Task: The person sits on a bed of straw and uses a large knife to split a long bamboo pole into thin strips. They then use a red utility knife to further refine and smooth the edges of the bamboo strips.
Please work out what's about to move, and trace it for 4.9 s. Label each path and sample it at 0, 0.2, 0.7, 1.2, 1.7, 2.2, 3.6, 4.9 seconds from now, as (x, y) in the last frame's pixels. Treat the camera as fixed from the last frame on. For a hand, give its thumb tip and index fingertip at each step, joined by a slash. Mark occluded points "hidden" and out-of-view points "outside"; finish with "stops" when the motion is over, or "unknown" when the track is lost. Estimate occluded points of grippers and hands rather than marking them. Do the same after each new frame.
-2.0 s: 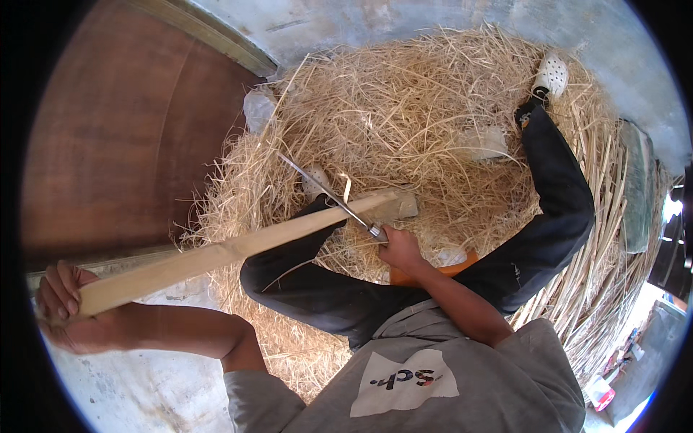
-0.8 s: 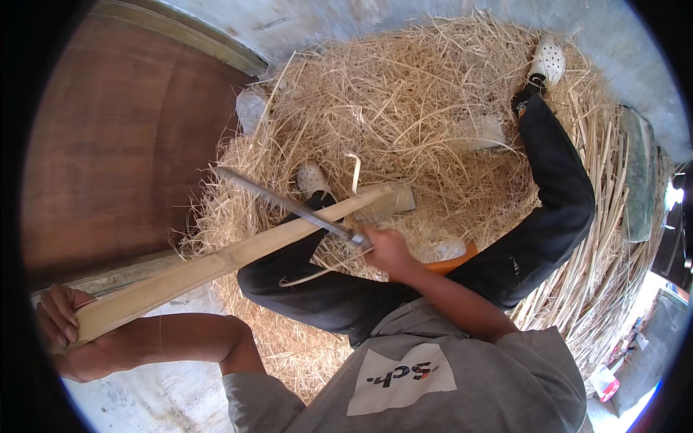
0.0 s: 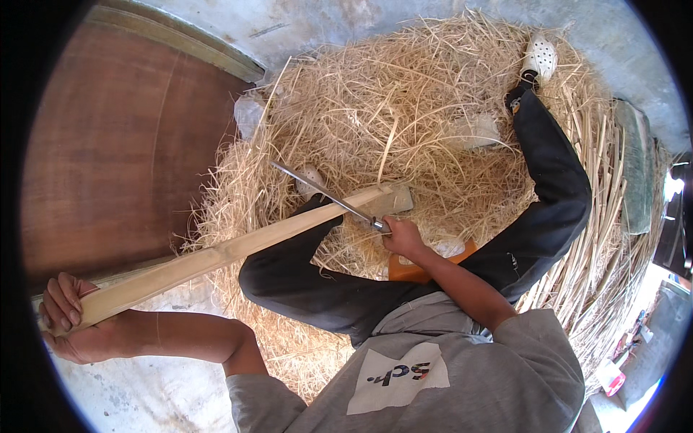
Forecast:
large machete with wooden handle: (341, 204) (397, 201) (400, 203) (387, 207) (385, 201) (381, 205) (387, 203) (302, 219)
right hand: (391, 234)/(387, 221) (410, 228)/(408, 216) (414, 229)/(413, 222) (397, 230)/(397, 220) (396, 229)/(394, 217) (398, 228)/(395, 217) (395, 230)/(393, 215) (359, 249)/(355, 233)

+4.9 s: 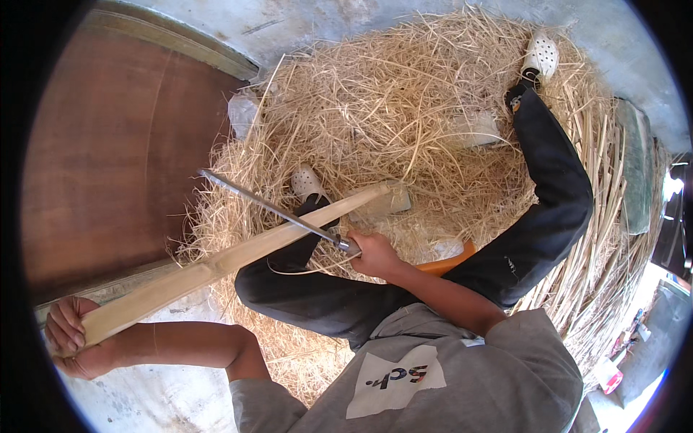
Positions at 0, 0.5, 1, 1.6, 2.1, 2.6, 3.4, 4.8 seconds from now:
long split bamboo slat: (217, 266) (216, 264) (216, 266) (211, 269) (211, 267) (198, 304) (138, 131) (373, 138)
large machete with wooden handle: (298, 222) (312, 207) (361, 200) (385, 204) (393, 192) (402, 156) (192, 241) hidden
right hand: (356, 252)/(352, 235) (368, 241)/(364, 227) (389, 232)/(389, 224) (395, 230)/(395, 218) (417, 228)/(417, 221) (410, 207)/(413, 202) (247, 242)/(247, 215) (338, 202)/(345, 152)

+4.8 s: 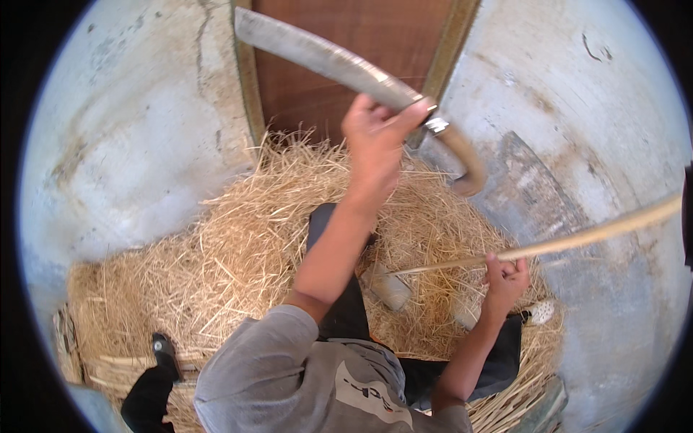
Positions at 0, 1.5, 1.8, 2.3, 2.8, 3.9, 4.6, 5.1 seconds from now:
long split bamboo slat: (520, 252) (524, 306) (522, 246) (523, 201) (444, 187) (566, 205) (476, 285) (462, 297)
large machete with wooden handle: (368, 80) (204, 318) (203, 313) hidden hidden hidden hidden hidden
red utility knife: hidden hidden hidden (392, 416) (392, 416) (450, 414) (517, 305) (499, 301)
left hand: (421, 108)/(402, 94) (180, 283)/(173, 283) (250, 219)/(246, 210) (557, 185)/(550, 180) (446, 214)/(444, 220) (589, 207)/(581, 211) (435, 312)/(446, 299) (424, 327)/(434, 304)
right hand: (489, 255)/(503, 248) (487, 292)/(496, 291) (485, 250)/(492, 251) (482, 269)/(502, 253) (407, 425)/(412, 429) (437, 414)/(440, 413) (485, 305)/(496, 315) (464, 301)/(485, 314)

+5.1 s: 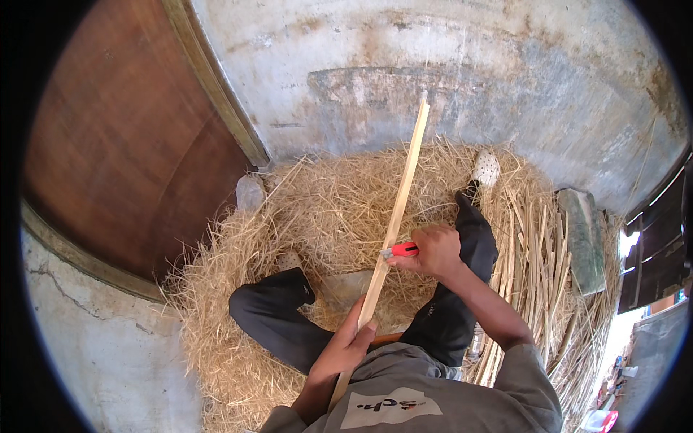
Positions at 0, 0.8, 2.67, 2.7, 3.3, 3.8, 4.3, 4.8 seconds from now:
long split bamboo slat: (382, 265) (398, 269) (379, 257) (377, 258) (384, 271) (392, 278) (380, 270) (380, 275)
red utility knife: (405, 250) (417, 252) (405, 250) (402, 252) (424, 203) (452, 155) (434, 204) (408, 264)
left hand: (375, 324)/(367, 295) (387, 334)/(380, 303) (365, 309)/(375, 296) (365, 309)/(374, 297) (371, 326)/(381, 317) (376, 333)/(387, 321) (368, 323)/(381, 319) (369, 317)/(376, 321)
right hand: (387, 267)/(421, 252) (402, 260)/(431, 247) (388, 266)/(421, 254) (388, 267)/(420, 255) (408, 216)/(429, 209) (436, 163)/(457, 161) (465, 162)/(472, 185) (394, 275)/(425, 263)

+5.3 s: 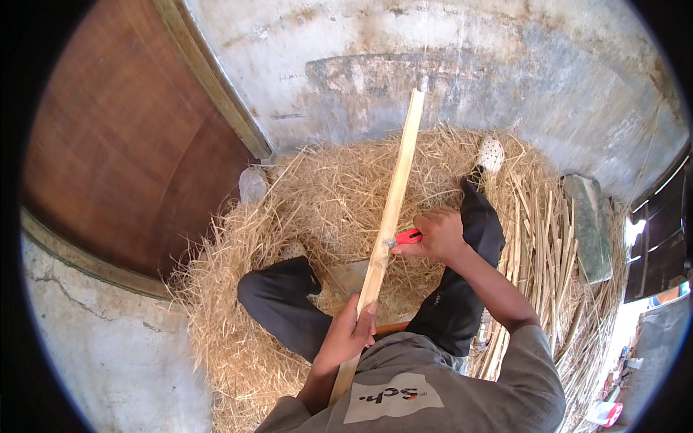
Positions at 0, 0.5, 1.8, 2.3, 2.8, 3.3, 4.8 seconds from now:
long split bamboo slat: (379, 260) (394, 282) (376, 261) (374, 262) (379, 265) (379, 256) (372, 262)
red utility knife: (408, 237) (463, 145) (400, 244) (399, 246) (405, 248) (407, 220) (399, 247)
left hand: (374, 307)/(375, 307) (383, 327)/(384, 326) (362, 289)/(375, 300) (360, 290)/(373, 302) (364, 302)/(378, 313) (364, 302)/(378, 316) (354, 300)/(367, 311)
right hand: (396, 245)/(426, 230) (448, 144)/(467, 151) (386, 263)/(416, 241) (383, 264)/(417, 246) (394, 250)/(422, 239) (396, 223)/(425, 211) (383, 267)/(416, 247)

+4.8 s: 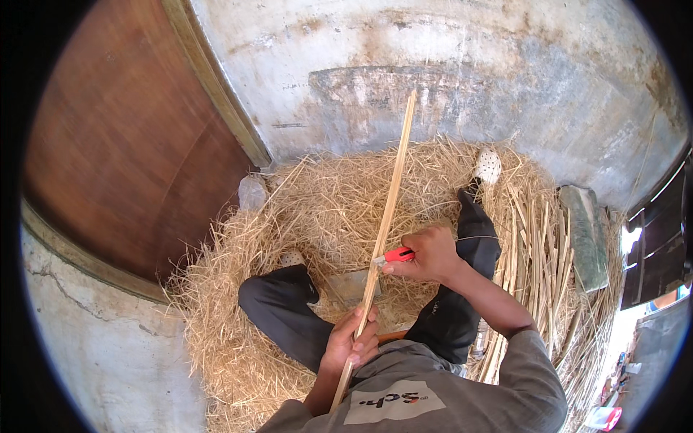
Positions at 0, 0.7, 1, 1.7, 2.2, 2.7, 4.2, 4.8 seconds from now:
long split bamboo slat: (374, 271) (373, 263) (384, 273) (391, 279) (368, 268) (370, 277) (377, 282) (389, 297)
red utility knife: (400, 255) (399, 242) (429, 193) (441, 175) (445, 220) (398, 259) (418, 213) hidden
left hand: (356, 307)/(368, 318) (355, 307)/(368, 319) (360, 316)/(374, 328) (370, 328)/(382, 340) (362, 313)/(372, 318) (364, 320)/(372, 325) (369, 330)/(372, 329) (376, 341)/(380, 338)
right hand: (384, 275)/(416, 256) (382, 262)/(416, 248) (406, 208)/(431, 208) (427, 174)/(446, 182) (432, 222)/(444, 221) (389, 257)/(419, 247) (403, 224)/(429, 216) (477, 137)/(484, 161)

